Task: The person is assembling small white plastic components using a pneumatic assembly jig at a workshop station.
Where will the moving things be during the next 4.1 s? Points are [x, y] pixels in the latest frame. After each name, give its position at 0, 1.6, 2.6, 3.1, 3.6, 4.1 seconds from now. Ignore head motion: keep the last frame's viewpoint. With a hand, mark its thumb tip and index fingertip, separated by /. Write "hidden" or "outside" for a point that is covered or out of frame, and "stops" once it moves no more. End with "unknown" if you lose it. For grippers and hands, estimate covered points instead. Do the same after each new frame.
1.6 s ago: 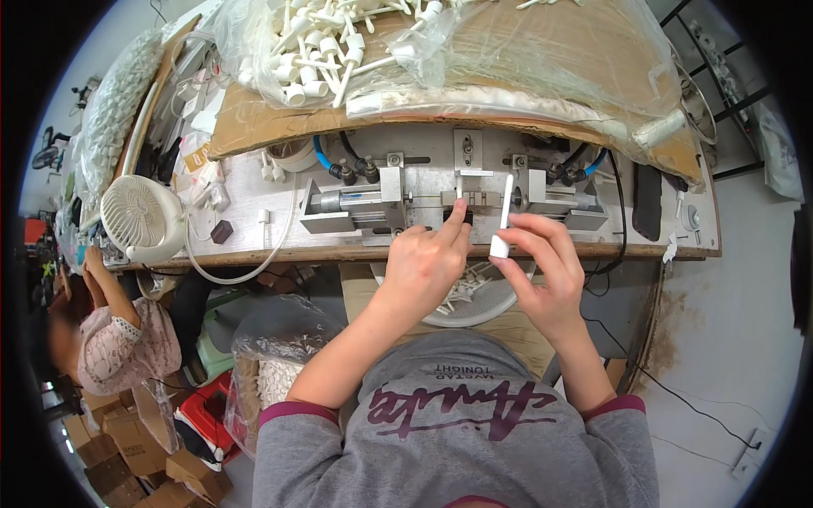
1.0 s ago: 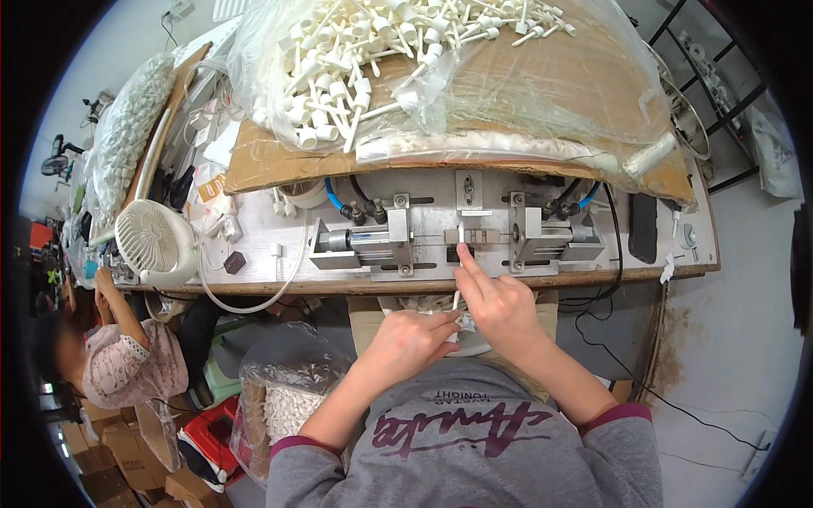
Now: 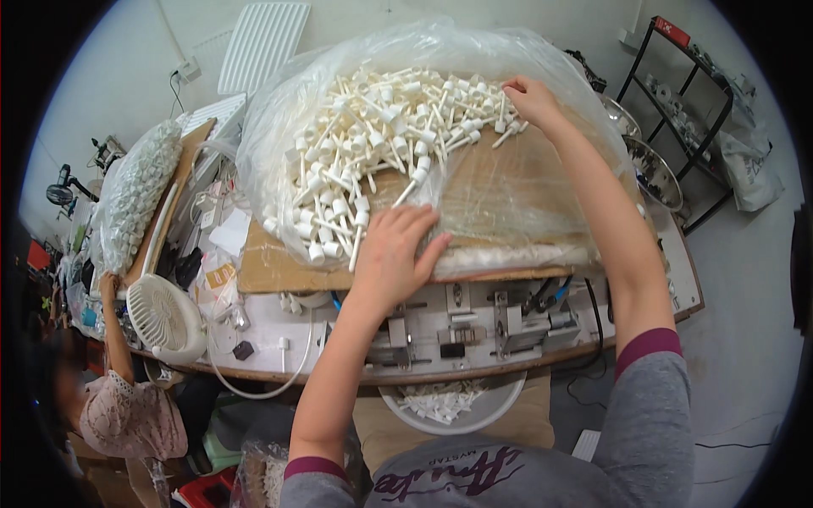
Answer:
pile of white plastic parts: [387, 133] [417, 160] [426, 208] stops
white plastic stem with cap: hidden hidden [503, 308] [453, 329] [455, 351] hidden
white plastic stem with cap: hidden hidden hidden [437, 336] [438, 355] [453, 326]
white plastic stem with cap: hidden hidden [543, 243] [543, 243] [543, 243] [526, 240]
left hand: [441, 236]/[432, 214] [474, 232]/[469, 210] [461, 286]/[464, 259] [446, 367]/[443, 341] [438, 384]/[439, 364] [456, 372]/[458, 356]
right hand: [502, 89]/[503, 87] [507, 161]/[505, 144] [503, 339]/[505, 321] [463, 376]/[459, 362] [484, 335]/[490, 316] [533, 246]/[533, 233]

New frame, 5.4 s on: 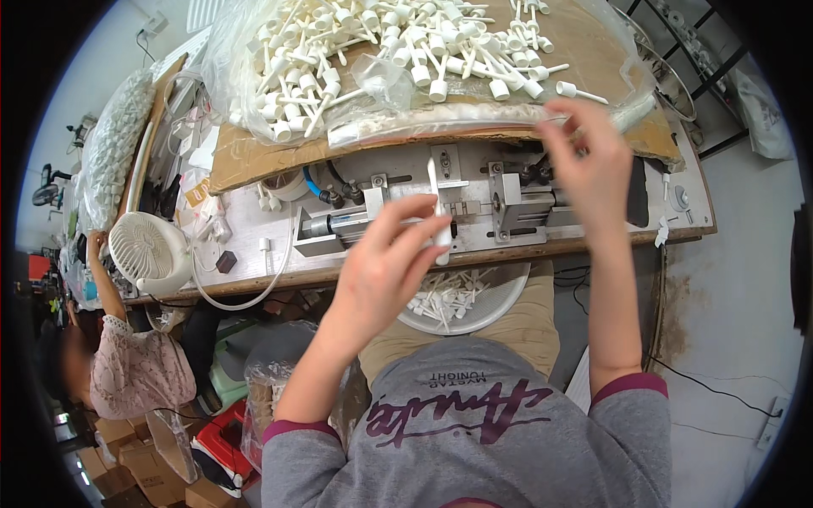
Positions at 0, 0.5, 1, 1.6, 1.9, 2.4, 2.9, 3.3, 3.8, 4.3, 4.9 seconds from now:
white plastic stem with cap: [578, 93] [533, 128] [442, 207] [443, 203] [438, 266] hidden hidden hidden hidden hidden hidden
white plastic stem with cap: [440, 83] [440, 83] [439, 79] [430, 80] [420, 95] [440, 233] [443, 213] [442, 207] hidden hidden hidden
white plastic stem with cap: hidden hidden hidden hidden hidden hidden hidden [518, 61] [472, 90] [447, 213] [443, 207]
white plastic stem with cap: hidden hidden hidden hidden hidden hidden hidden hidden [497, 86] [491, 62] [497, 176]
white plastic stem with cap: hidden hidden hidden hidden hidden hidden hidden [522, 12] [501, 45] [531, 31] [539, 140]
white plastic stem with cap: hidden hidden hidden hidden hidden hidden hidden [533, 9] [509, 37] [548, 31] [555, 133]
left hand: [438, 250]/[446, 219] [443, 258]/[447, 240] [440, 92]/[443, 70] [445, 88]/[431, 63] [439, 107]/[431, 82] [440, 266]/[443, 244] [445, 258]/[447, 240] [448, 257]/[448, 238] [481, 102]/[469, 61] [449, 248]/[452, 224] [446, 257]/[450, 232]
right hand: [544, 126]/[552, 109] [514, 136]/[530, 120] [460, 260]/[460, 250] [442, 251]/[446, 234] [492, 73]/[517, 53] [504, 81]/[504, 59] [515, 71]/[517, 54] [517, 41]/[529, 44] [481, 73]/[479, 79] [509, 44]/[504, 48] [512, 163]/[508, 160]

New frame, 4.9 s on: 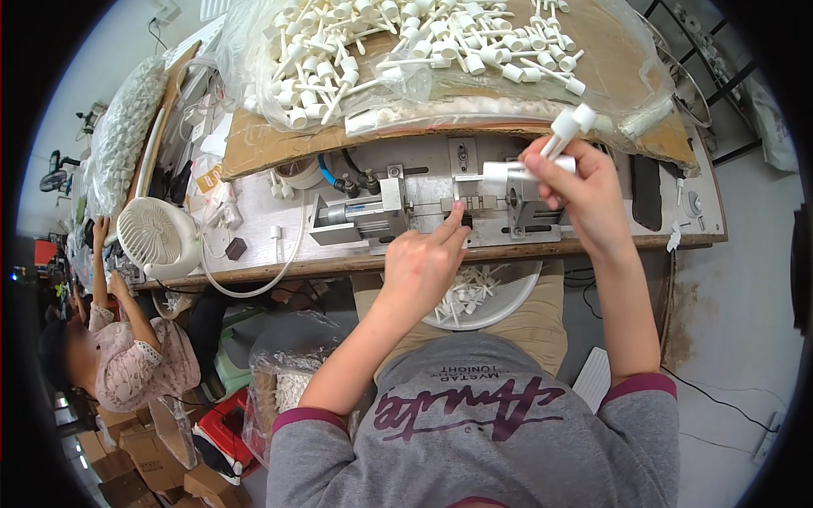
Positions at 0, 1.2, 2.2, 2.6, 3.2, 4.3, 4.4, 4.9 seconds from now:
white plastic stem with cap: [514, 171] [457, 202] [456, 201] [459, 223] hidden hidden hidden hidden
white plastic stem with cap: [556, 137] [558, 201] [525, 251] [502, 262] [456, 201] hidden hidden hidden
white plastic stem with cap: [573, 131] [591, 206] [533, 185] [504, 190] [603, 209] [678, 196] stops
left hand: [459, 251]/[464, 227] [458, 252]/[464, 232] [462, 252]/[464, 232] [491, 290]/[500, 249] [453, 255]/[460, 234] outside outside [493, 245]/[503, 230]
right hand: [530, 159]/[525, 156] [537, 204]/[534, 187] [526, 227]/[518, 195] [504, 241]/[493, 201] [604, 222]/[603, 191] [680, 205]/[702, 199] [686, 202]/[706, 194] [566, 93]/[568, 81]

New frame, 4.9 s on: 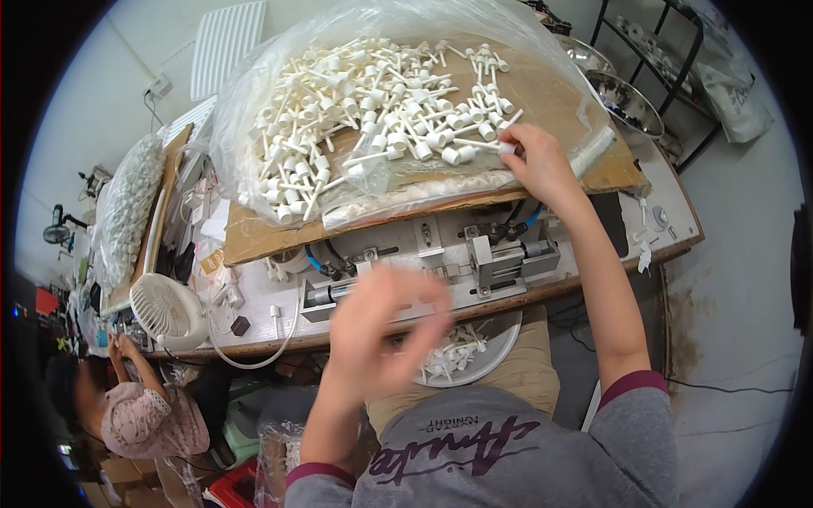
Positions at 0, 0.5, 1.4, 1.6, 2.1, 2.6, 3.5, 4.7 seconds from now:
white plastic stem with cap: [490, 146] [454, 272] [419, 295] hidden hidden hidden hidden hidden
white plastic stem with cap: hidden [416, 151] [401, 263] [423, 288] [424, 273] [423, 272] hidden hidden
white plastic stem with cap: hidden hidden hidden hidden hidden hidden [401, 234] [498, 286]
white plastic stem with cap: hidden hidden hidden hidden hidden hidden [463, 219] [531, 245]
left hand: [435, 311]/[437, 299] [418, 164]/[414, 143] [408, 298]/[402, 273] [431, 329]/[427, 308] [434, 318]/[433, 301] [433, 318]/[432, 301] [416, 279]/[377, 236] [431, 316]/[431, 298]
right hand: [504, 156]/[505, 143] [464, 300]/[459, 281] [417, 211]/[424, 191] [411, 144]/[428, 116] [447, 143]/[433, 126] [440, 116]/[430, 98] [444, 261]/[434, 248] [516, 261]/[504, 260]

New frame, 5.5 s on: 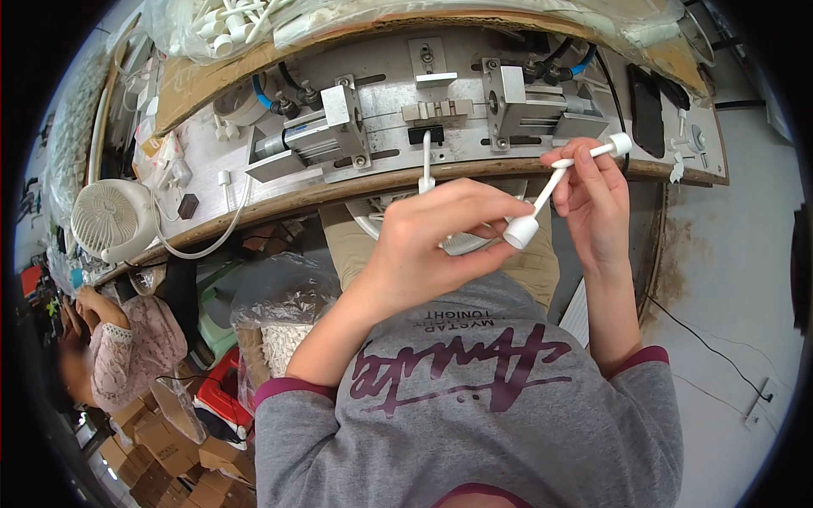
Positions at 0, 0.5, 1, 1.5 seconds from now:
white plastic stem with cap: [533, 212] [449, 162] [425, 116] [424, 116]
white plastic stem with cap: [601, 150] [531, 207] [587, 214] [551, 240]
white plastic stem with cap: [519, 231] [513, 224] [541, 216] [511, 161]
left hand: [505, 241]/[527, 202] [452, 216]/[454, 177] [436, 176]/[436, 154] [465, 195]/[456, 151]
right hand: [586, 151]/[566, 144] [517, 216]/[530, 203] [550, 219]/[556, 198] [507, 196]/[515, 178]

